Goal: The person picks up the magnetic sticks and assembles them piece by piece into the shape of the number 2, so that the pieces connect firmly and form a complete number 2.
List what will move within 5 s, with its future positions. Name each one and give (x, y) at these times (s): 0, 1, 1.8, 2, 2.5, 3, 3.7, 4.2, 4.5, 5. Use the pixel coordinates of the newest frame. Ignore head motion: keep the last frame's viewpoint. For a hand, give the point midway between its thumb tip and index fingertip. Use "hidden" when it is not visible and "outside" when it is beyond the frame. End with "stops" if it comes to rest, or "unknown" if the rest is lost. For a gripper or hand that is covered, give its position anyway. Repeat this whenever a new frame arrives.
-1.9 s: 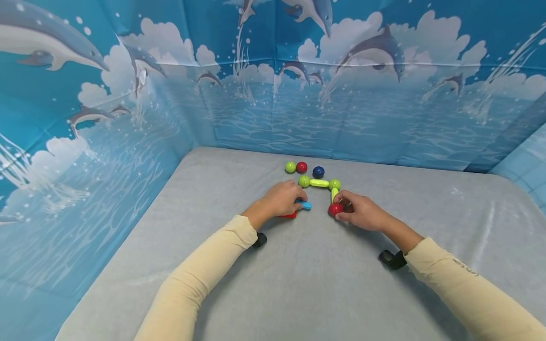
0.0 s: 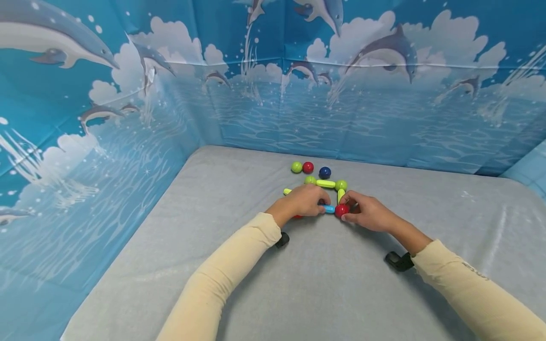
green magnetic ball: (296, 168) (296, 168) (296, 168) (296, 168) (295, 170) (293, 172) (289, 182) (306, 203) stops
left hand: (335, 210) (329, 199) (298, 167) (300, 165) (305, 169) (303, 170) (299, 182) (316, 203) stops

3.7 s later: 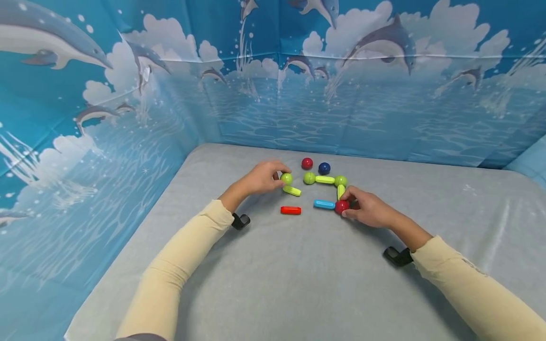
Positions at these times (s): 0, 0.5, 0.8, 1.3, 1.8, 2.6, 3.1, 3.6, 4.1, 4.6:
green magnetic ball: (287, 179) (304, 200) stops
red magnetic stick: (291, 210) (291, 210) (291, 210) (291, 210) (291, 210) (290, 211) (291, 214) (295, 216) (298, 215) (303, 214)
left hand: (297, 179) (314, 200) (316, 199) (316, 203) (316, 201) (298, 211) (300, 214) (306, 215) (308, 212) (311, 213)

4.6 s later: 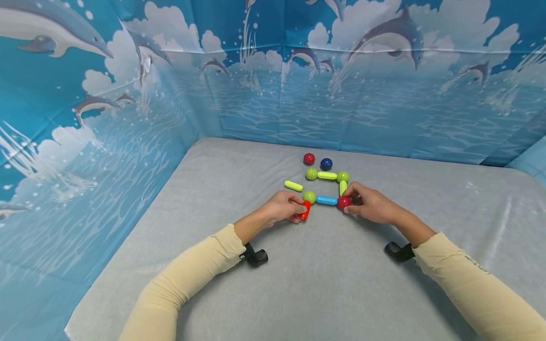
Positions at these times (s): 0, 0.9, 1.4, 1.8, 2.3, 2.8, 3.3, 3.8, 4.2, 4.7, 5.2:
dark blue magnetic ball: (326, 164) (326, 164) (326, 164) (326, 164) (326, 164) (326, 164) (326, 164) (326, 164) (326, 168) (331, 163) (340, 192)
left hand: (314, 209) (308, 195) (320, 198) stops
right hand: (352, 204) (352, 205) (352, 205) (352, 205) (352, 205) (351, 190) (343, 160) (337, 163) (335, 166) (339, 162) (349, 194)

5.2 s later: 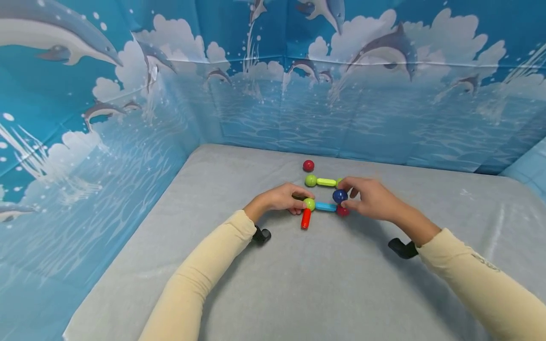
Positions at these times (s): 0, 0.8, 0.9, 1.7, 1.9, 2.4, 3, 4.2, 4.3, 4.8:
dark blue magnetic ball: (340, 196) (317, 238) (313, 239) (305, 234) stops
left hand: (319, 202) (318, 203) (319, 203) (319, 203) (319, 202) (319, 203) (318, 202) (319, 202) (317, 199) (299, 188)
right hand: (348, 199) (324, 238) (322, 240) (314, 236) (313, 236) (313, 236) (336, 218) (351, 208) stops

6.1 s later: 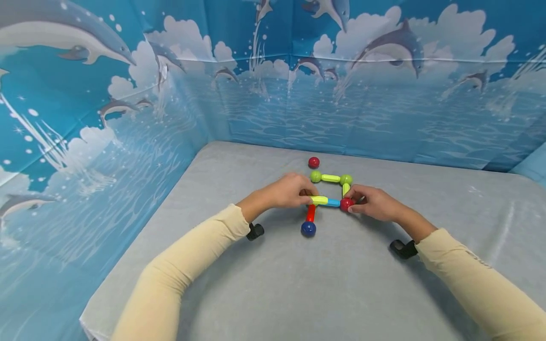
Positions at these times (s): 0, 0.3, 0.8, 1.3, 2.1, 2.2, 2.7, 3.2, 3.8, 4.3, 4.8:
yellow-green magnetic stick: (318, 200) (330, 219) (329, 229) (327, 230) (324, 234) stops
left hand: (323, 201) (335, 218) (335, 230) (333, 231) (325, 208) (320, 199) stops
right hand: (354, 205) (355, 205) (355, 205) (354, 205) (354, 206) (354, 206) (352, 205) (355, 194) (335, 161) (324, 163) (329, 166)

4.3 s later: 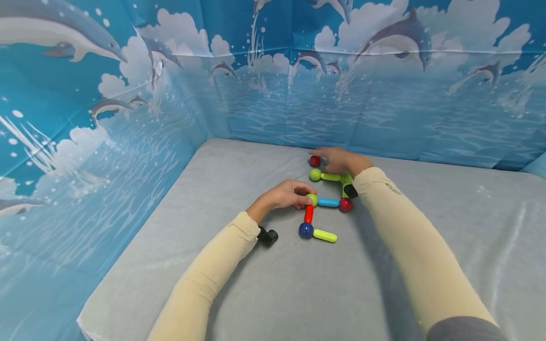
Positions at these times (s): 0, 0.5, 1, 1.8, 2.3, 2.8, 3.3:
red magnetic ball: (315, 161) (320, 165) (324, 166) (373, 190) (365, 224) (346, 239) (345, 238)
left hand: (322, 198) (323, 198) (323, 198) (323, 199) (323, 199) (323, 198) (328, 210)
right hand: (325, 161) (331, 164) (331, 165) (381, 193) (374, 227) (354, 241) (353, 240)

